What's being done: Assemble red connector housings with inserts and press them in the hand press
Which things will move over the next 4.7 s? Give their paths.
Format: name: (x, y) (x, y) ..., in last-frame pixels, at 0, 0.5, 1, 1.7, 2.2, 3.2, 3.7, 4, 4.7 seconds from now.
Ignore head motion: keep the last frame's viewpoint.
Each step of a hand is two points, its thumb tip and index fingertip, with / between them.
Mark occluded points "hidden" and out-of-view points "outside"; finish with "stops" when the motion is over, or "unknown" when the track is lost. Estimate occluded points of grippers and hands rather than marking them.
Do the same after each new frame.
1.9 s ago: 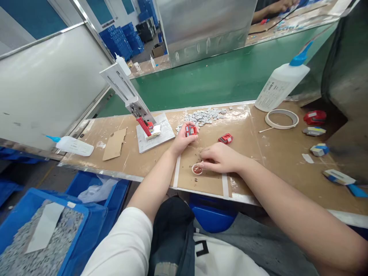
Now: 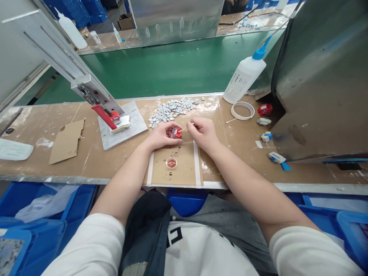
red plastic housing: (175, 133) (175, 132) (175, 132) (175, 133) (176, 134) (175, 132) (174, 126) (173, 125) (166, 123)
thin cotton swab: (184, 129) (183, 131) (179, 151) (180, 145) (184, 128) (180, 139) (175, 159) stops
blue, white and yellow taped block: (277, 158) (277, 158) (277, 158) (277, 158) (277, 158) (277, 158) (277, 158) (270, 151) (177, 118)
left hand: (184, 143)/(181, 131) (182, 143)/(180, 131) (182, 142)/(179, 130) (182, 142)/(179, 130) (184, 144)/(180, 132) (183, 141)/(179, 129) (183, 134)/(179, 121) (182, 133)/(179, 120) (176, 129)/(172, 116)
right hand: (187, 124)/(197, 131) (185, 129)/(195, 134) (179, 144)/(191, 147) (181, 139)/(194, 143) (185, 123)/(197, 130) (182, 133)/(195, 138) (216, 137)/(218, 139) (272, 158)/(265, 152) (179, 114)/(179, 107)

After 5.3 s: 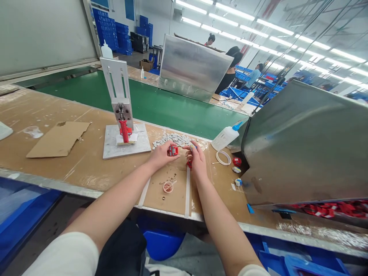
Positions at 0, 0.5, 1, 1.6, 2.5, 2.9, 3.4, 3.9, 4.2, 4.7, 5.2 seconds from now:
red plastic housing: (173, 151) (174, 151) (174, 153) (164, 156) (111, 162) (108, 158) (123, 136) (123, 133) (126, 133) (125, 131) (121, 134)
red plastic housing: (125, 132) (125, 132) (125, 132) (125, 132) (125, 132) (119, 135) (107, 124) stops
blue, white and yellow taped block: (192, 148) (178, 150) (175, 154) (162, 158) (104, 169) (101, 165) (119, 143) hidden hidden hidden hidden
red hand press lever: (125, 131) (125, 131) (125, 131) (125, 131) (125, 131) (125, 131) (125, 131) (125, 131) (125, 131) (130, 108) (133, 134)
left hand: (180, 157)/(176, 147) (178, 156)/(174, 148) (174, 157)/(172, 149) (169, 160)/(160, 151) (117, 167)/(115, 157) (116, 165)/(114, 154) (124, 144)/(123, 133) (129, 139)/(127, 131) (129, 139)/(127, 131) (130, 136)/(128, 129) (128, 138)/(129, 133)
right hand: (192, 146)/(190, 141) (179, 150)/(177, 141) (177, 152)/(173, 153) (169, 155)/(165, 161) (130, 108)/(130, 111) (130, 133)/(135, 132) (120, 137)/(124, 133) (123, 137)/(127, 132) (137, 91)/(139, 88) (97, 111)/(103, 111) (125, 153)/(115, 138)

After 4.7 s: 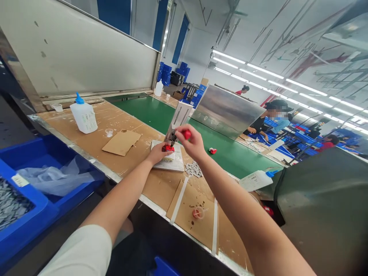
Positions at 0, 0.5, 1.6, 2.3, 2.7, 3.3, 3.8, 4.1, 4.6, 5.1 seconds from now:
thin cotton swab: (203, 211) (203, 211) (203, 211) (210, 206) (215, 191) (209, 207) (205, 209) stops
red hand press lever: (186, 134) (173, 151) (174, 148) stops
left hand: (173, 153)/(171, 147) (171, 154)/(171, 150) (214, 181)/(209, 176) (211, 185)/(207, 177) (212, 185)/(207, 184) (210, 183)/(207, 181) (211, 177)/(210, 176) (208, 169)/(207, 168) (207, 171)/(204, 168) (211, 176)/(204, 171)
right hand: (177, 134)/(176, 134) (166, 166)/(164, 152) (216, 198)/(215, 196) (215, 204)/(222, 214) (220, 191)/(223, 202) (209, 203)/(217, 213) (261, 221)/(262, 218) (232, 198)/(229, 195) (212, 176)/(211, 177) (212, 178)/(210, 179)

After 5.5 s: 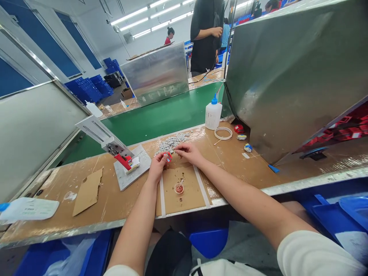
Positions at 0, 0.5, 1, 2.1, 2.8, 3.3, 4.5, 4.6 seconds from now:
left hand: (168, 154)/(169, 153) (171, 154)/(173, 153) (172, 154)/(170, 153) (172, 158)/(172, 151) (169, 160)/(169, 154) (168, 160)/(169, 154) stops
right hand: (174, 152)/(174, 150) (171, 156)/(173, 157) (173, 155)/(173, 158) (172, 157)/(176, 163) (171, 160)/(174, 164) (170, 160)/(174, 164) stops

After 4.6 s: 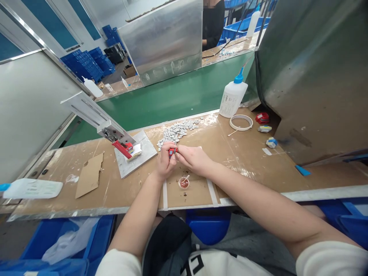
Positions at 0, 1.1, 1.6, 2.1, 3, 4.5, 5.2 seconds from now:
red plastic housing: (173, 151) (172, 154) (172, 150) (172, 147) (176, 149) (176, 152) (180, 155)
thin cotton swab: (186, 179) (186, 179) (186, 179) (186, 179) (182, 176) (185, 175) (187, 150)
left hand: (174, 155)/(175, 148) (175, 156)/(174, 151) (175, 153)/(175, 146) (174, 150)/(174, 144) (184, 155)/(178, 142) (186, 159)/(181, 146) (190, 163)/(184, 151)
right hand: (174, 154)/(178, 157) (176, 157)/(179, 160) (177, 155)/(179, 157) (179, 155)/(179, 160) (179, 177)/(187, 178) (186, 175)/(195, 177) (189, 147)/(197, 152)

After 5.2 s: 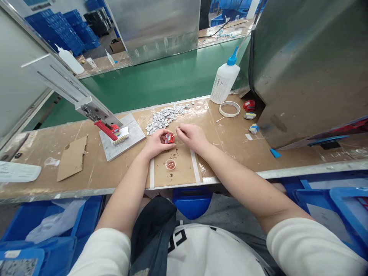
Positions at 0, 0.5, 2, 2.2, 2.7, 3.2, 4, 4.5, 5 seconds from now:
red plastic housing: (168, 139) (167, 137) (169, 139) (166, 137) (167, 135) (161, 134) (158, 144) (160, 142) (148, 140)
thin cotton swab: (175, 133) (175, 134) (176, 135) (173, 157) (173, 161) stops
small blue, white and yellow taped block: (254, 129) (254, 129) (254, 129) (254, 129) (246, 129) (239, 129) (160, 143) (160, 142) (149, 139)
left hand: (177, 146)/(172, 135) (176, 145)/(171, 134) (178, 147)/(172, 136) (176, 145)/(171, 133) (176, 141)/(170, 131) (171, 140)/(167, 128) (156, 128)/(159, 146) (159, 125)/(159, 144) (141, 122)/(152, 142)
right hand: (177, 130)/(185, 136) (176, 135)/(185, 140) (177, 131)/(185, 137) (171, 149)/(184, 152) (232, 128)/(232, 128) (236, 133)/(233, 128) (164, 146)/(154, 142) (162, 144)/(155, 141) (155, 143)/(144, 137)

